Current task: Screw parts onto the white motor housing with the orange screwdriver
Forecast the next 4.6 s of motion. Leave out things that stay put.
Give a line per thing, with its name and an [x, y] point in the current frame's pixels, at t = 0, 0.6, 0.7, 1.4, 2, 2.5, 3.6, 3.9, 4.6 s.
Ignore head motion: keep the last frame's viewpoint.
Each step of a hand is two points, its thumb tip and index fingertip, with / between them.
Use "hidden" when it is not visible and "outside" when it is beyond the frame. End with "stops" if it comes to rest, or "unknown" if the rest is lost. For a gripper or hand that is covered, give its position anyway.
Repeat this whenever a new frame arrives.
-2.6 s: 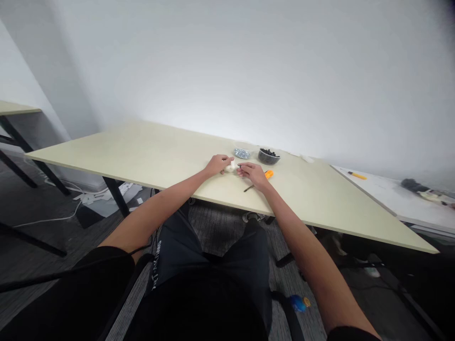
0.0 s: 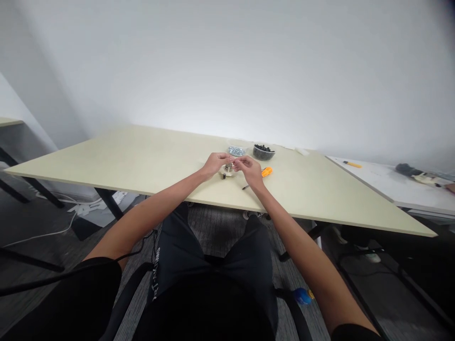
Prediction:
orange and black screwdriver: [259, 177] [259, 177] [259, 177] [259, 177] [259, 177] [259, 177] [279, 143] [249, 148] [252, 150]
right hand: [236, 160]/[236, 162] [236, 162]/[236, 163] [236, 162]/[236, 164] [236, 165]/[236, 166] [236, 163]/[237, 164] [236, 164]/[236, 165] [285, 118]/[284, 128] [253, 125]/[254, 140] [259, 130]/[256, 140]

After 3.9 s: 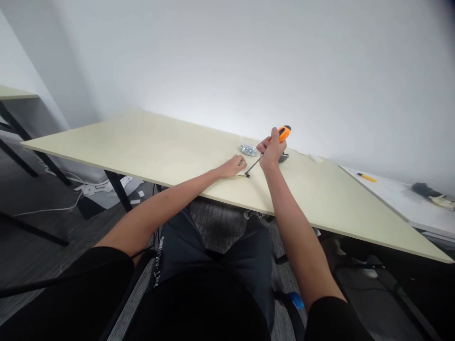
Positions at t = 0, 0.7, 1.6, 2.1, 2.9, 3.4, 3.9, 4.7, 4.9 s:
white motor housing: [241, 171] [242, 172] [242, 172] [240, 171] [239, 170] [237, 168] [237, 183] stops
orange and black screwdriver: [269, 148] [272, 151] [274, 150] [261, 148] [257, 154] [266, 164] [264, 165] [260, 166] [266, 167]
left hand: [247, 163]/[244, 165] [247, 164]/[245, 166] [247, 164]/[245, 166] [244, 163]/[241, 166] [247, 165]/[245, 166] [242, 163]/[241, 164] [244, 182]/[242, 178] [248, 183]/[242, 180] [247, 183]/[242, 179]
right hand: [276, 124]/[274, 140] [282, 130]/[276, 141] [290, 130]/[277, 142] [262, 133]/[266, 130] [253, 144]/[270, 144] [268, 168]/[279, 166] unknown

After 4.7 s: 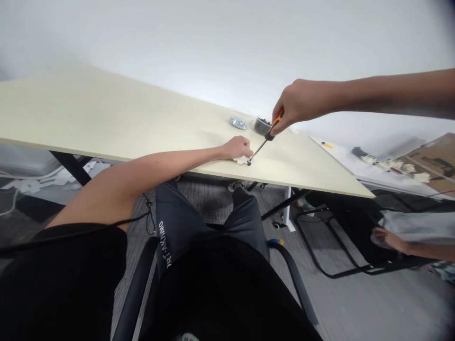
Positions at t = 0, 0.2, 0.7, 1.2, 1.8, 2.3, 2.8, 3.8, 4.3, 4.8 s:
white motor housing: [242, 159] [241, 159] [242, 158] [240, 145] [241, 147] [240, 147] [240, 147] stops
orange and black screwdriver: [269, 135] [274, 136] [275, 136] [264, 143] [257, 146] [255, 147] [255, 147] hidden hidden hidden
left hand: [251, 155]/[245, 153] [250, 156]/[245, 152] [250, 153]/[245, 151] [245, 138]/[244, 142] [245, 140]/[244, 142] [246, 143]/[245, 145] [246, 141]/[244, 144] [244, 138]/[243, 141] stops
right hand: [270, 135]/[279, 125] [274, 135]/[285, 126] [278, 135]/[290, 125] [270, 146]/[272, 142] [252, 152]/[252, 145] [253, 153]/[250, 149] [250, 154]/[249, 147] [250, 148]/[248, 146] stops

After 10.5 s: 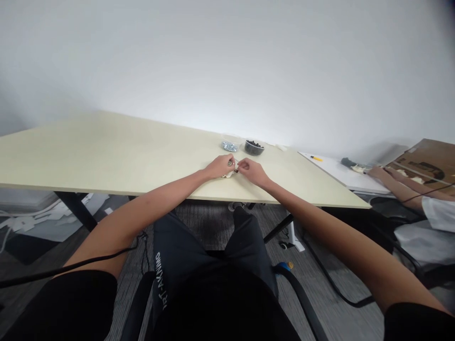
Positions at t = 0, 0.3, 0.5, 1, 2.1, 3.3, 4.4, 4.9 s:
white motor housing: [231, 171] [228, 170] [222, 163] stops
left hand: [235, 166]/[234, 166] [233, 165]/[237, 159] [231, 163]/[238, 155] [221, 154]/[234, 147] [223, 161]/[236, 158] [226, 159]/[238, 155] [222, 156]/[237, 153] [224, 155]/[237, 153]
right hand: [238, 170]/[238, 166] [236, 155]/[235, 156] [239, 152]/[238, 151] [239, 144]/[236, 144] [243, 150]/[241, 151] [244, 149]/[243, 149] [244, 147]/[242, 149] [242, 149]/[240, 152]

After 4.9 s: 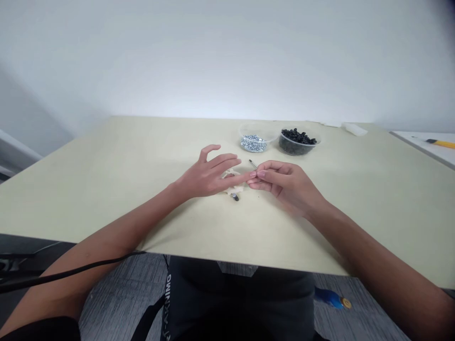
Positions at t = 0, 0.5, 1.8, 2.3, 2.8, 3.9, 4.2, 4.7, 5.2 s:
left hand: [232, 177]/[253, 178] [231, 177]/[251, 181] [233, 182]/[249, 182] [232, 180]/[250, 185] [234, 183]/[251, 185] [230, 184]/[252, 184] [232, 184]/[253, 184] [233, 187]/[254, 184] [235, 188]/[255, 183]
right hand: [260, 173]/[258, 175] [256, 176]/[257, 184] [257, 179]/[255, 182] [255, 180]/[254, 184] [256, 184]/[255, 186] [257, 183]/[255, 184] [255, 183]/[255, 186] [255, 180]/[255, 184] [255, 178]/[256, 182]

